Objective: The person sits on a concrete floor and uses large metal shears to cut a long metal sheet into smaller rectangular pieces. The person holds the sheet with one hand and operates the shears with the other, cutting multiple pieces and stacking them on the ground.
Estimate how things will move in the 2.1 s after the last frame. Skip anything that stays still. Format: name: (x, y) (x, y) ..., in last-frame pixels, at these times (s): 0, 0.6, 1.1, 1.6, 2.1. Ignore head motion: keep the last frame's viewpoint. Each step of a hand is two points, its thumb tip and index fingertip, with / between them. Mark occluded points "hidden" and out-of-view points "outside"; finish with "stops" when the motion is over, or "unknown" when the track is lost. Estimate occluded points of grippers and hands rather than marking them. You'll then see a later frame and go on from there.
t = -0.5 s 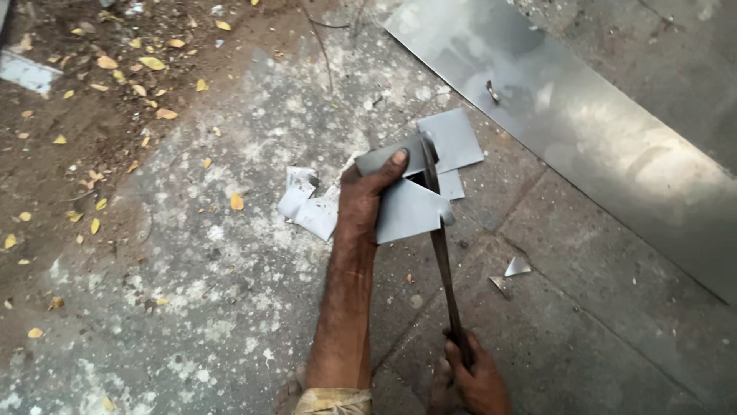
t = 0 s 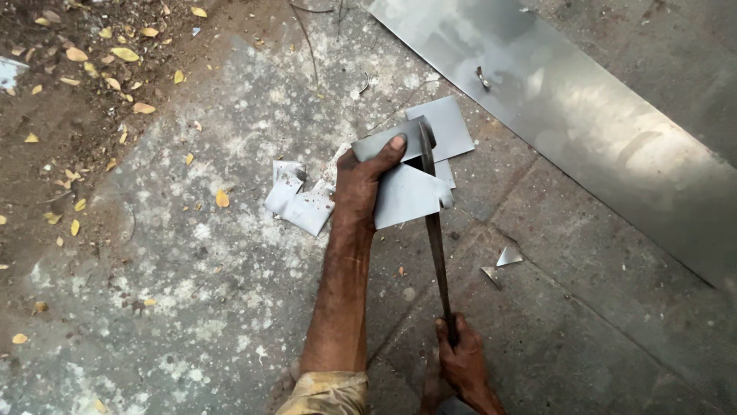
large dark metal shears: (435, 228) (457, 251) (494, 278) (561, 328) (561, 328)
notched sheet metal piece: (401, 178) (437, 165) (449, 213) (460, 254) (405, 218)
left hand: (398, 145)/(395, 149) (416, 143)/(412, 137) unknown
right hand: (438, 323)/(443, 327) (449, 280)/(458, 264) unknown

